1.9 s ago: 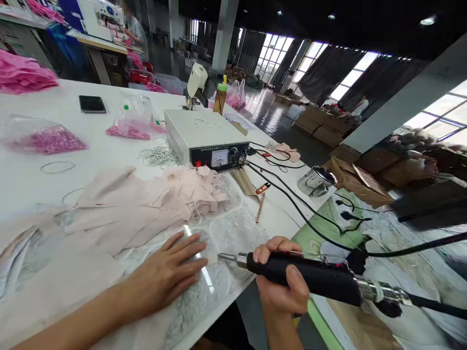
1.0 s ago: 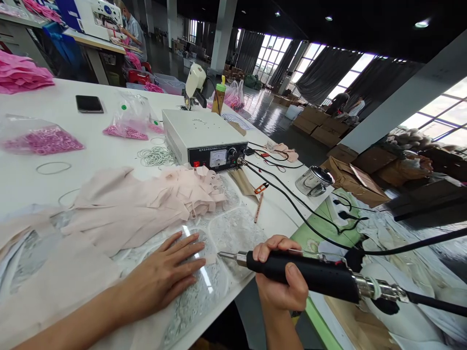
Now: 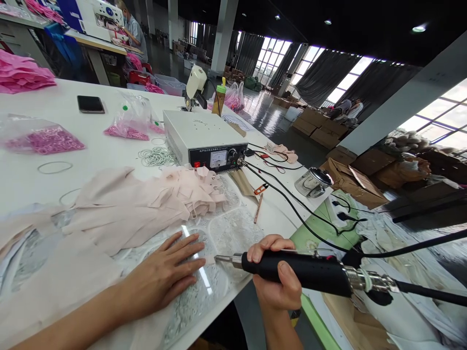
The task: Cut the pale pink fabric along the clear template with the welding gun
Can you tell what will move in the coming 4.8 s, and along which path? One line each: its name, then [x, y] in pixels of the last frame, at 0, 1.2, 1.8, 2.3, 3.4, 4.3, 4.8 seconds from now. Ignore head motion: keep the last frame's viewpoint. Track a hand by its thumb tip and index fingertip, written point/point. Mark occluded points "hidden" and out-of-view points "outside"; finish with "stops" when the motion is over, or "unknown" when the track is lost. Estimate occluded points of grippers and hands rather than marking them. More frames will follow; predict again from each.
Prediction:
black handheld welding gun: [301, 271] [302, 282] [303, 278] [301, 277] [303, 276] [286, 274] [292, 280]
pale pink fabric piece: [96, 278] [91, 280] [85, 289] [83, 297] stops
left hand: [192, 273]/[208, 265] [191, 273]/[209, 264] [183, 284]/[200, 271] [187, 288]/[202, 275] [181, 287]/[202, 282] stops
right hand: [283, 263]/[274, 252] [277, 269]/[271, 259] [278, 269]/[271, 257] [277, 266]/[269, 254] [278, 265]/[272, 254] [260, 264]/[254, 258] [269, 273]/[260, 262]

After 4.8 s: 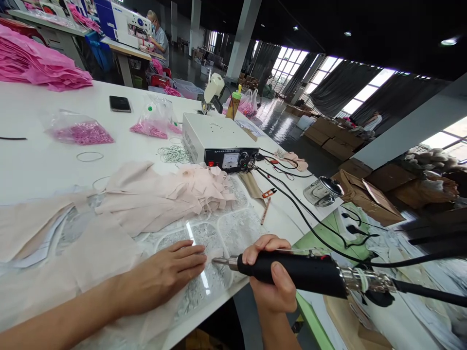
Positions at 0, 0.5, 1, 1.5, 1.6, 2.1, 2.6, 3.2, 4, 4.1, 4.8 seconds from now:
black handheld welding gun: [298, 271] [295, 269] [307, 271] [314, 273] [315, 274] [315, 270] [316, 269] [324, 281] [329, 273] [329, 270] [320, 269]
pale pink fabric piece: [114, 265] [114, 264] [121, 261] [119, 264] [120, 265] [121, 269] [121, 263] [121, 262] [131, 265] [130, 266] [126, 265]
left hand: [194, 271]/[210, 270] [193, 270]/[210, 271] [200, 270]/[214, 272] [170, 278]/[196, 276] [168, 278]/[196, 276] [176, 291]/[194, 274] [170, 283]/[192, 271] [176, 273]/[198, 269] [187, 282]/[197, 257] [178, 280]/[193, 257] [177, 282]/[193, 260]
right hand: [277, 263]/[269, 253] [275, 261]/[266, 254] [275, 255]/[272, 246] [289, 257]/[283, 249] [289, 257]/[284, 249] [291, 259]/[286, 247] [290, 258]/[283, 247] [295, 269]/[287, 255] [303, 265]/[291, 252] [302, 263]/[291, 251] [299, 266]/[286, 252]

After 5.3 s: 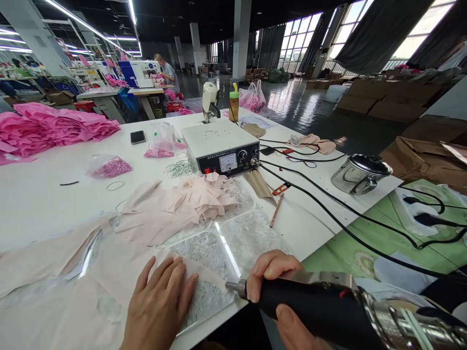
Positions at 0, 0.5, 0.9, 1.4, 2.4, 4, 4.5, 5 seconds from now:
black handheld welding gun: [321, 308] [319, 314] [310, 286] [277, 258] [250, 252] [229, 242] [223, 244] [233, 239]
left hand: [191, 278]/[187, 270] [210, 275]/[190, 266] stops
right hand: [284, 305]/[273, 280] [282, 294]/[271, 287] [281, 280]/[269, 265] [248, 264]/[241, 249] [222, 256]/[220, 245] [209, 244]/[206, 235] [201, 245]/[200, 239] [213, 238]/[208, 232]

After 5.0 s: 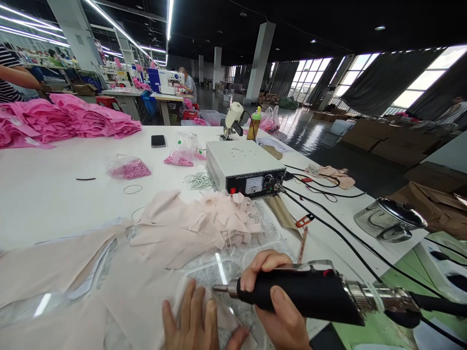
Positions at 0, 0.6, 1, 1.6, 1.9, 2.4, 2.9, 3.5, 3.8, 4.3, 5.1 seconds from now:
black handheld welding gun: [304, 294] outside [383, 349] [315, 326] [303, 318] [328, 332] outside outside [345, 341] [342, 332] outside
pale pink fabric piece: [142, 294] [152, 301] [155, 303] [149, 295] [146, 295] [148, 295] [150, 294] [145, 310] [147, 303] [147, 307] [148, 311]
left hand: [231, 316]/[215, 304] [167, 324]/[191, 305] [187, 311]/[211, 305] [186, 309]/[214, 306] [188, 310]/[214, 308] [187, 311]/[215, 307] [206, 298]/[219, 285] [183, 323]/[206, 310] [182, 314]/[207, 310] [180, 321]/[206, 322] [231, 322]/[230, 336]
right hand: [276, 286]/[265, 275] [334, 340]/[312, 321] [340, 331]/[322, 312] [285, 312]/[272, 294] [273, 307]/[264, 290] [293, 314]/[280, 297] outside/[346, 340] [325, 338]/[313, 314] [312, 310]/[305, 291] [307, 303]/[302, 285] outside

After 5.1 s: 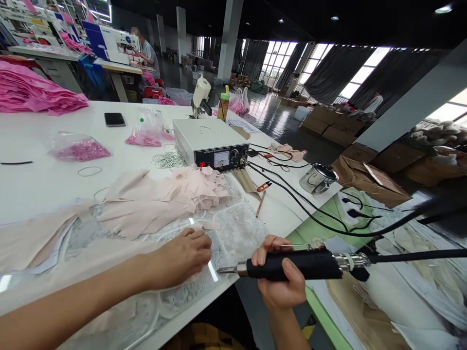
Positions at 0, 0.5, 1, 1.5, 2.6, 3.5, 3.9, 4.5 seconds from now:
black handheld welding gun: [298, 265] [281, 254] [281, 251] [284, 253] [289, 262] [289, 263] [289, 263] [295, 264]
pale pink fabric piece: [124, 266] [139, 268] [140, 266] [140, 265] [140, 255] stops
left hand: [202, 261]/[201, 269] [203, 247]/[201, 259] [204, 251]/[202, 265] [202, 250]/[207, 260] [200, 266]/[209, 268] [201, 266]/[210, 267] [200, 264]/[210, 266] [196, 266]/[209, 268]
right hand: [284, 260]/[275, 249] [273, 251]/[266, 239] [273, 248]/[267, 236] [276, 250]/[270, 238] [282, 260]/[272, 246] [281, 262]/[270, 248] [281, 262]/[270, 249] [285, 263]/[275, 250]

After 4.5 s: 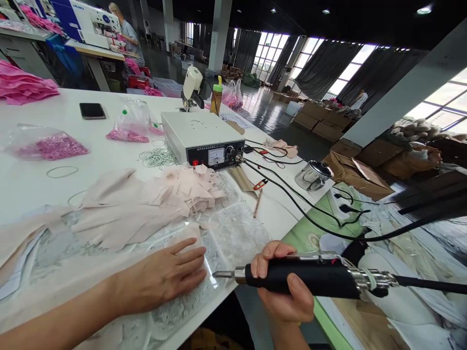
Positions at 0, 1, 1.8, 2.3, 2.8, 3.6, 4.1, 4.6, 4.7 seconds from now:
black handheld welding gun: [304, 276] [295, 277] [296, 286] [298, 286] [306, 290] [307, 293] [296, 280] [294, 276] [293, 274]
left hand: [192, 278]/[207, 278] [197, 277]/[205, 278] [196, 278]/[206, 277] [196, 277]/[207, 278] [191, 283]/[210, 278] [183, 275]/[210, 276] [190, 280]/[211, 276] stops
right hand: [293, 275]/[280, 260] [277, 275]/[267, 264] [275, 283]/[265, 269] [275, 282]/[265, 268] [276, 286]/[265, 267] [280, 288]/[268, 271] [272, 274]/[261, 259] [269, 270]/[260, 259] [268, 268]/[259, 256]

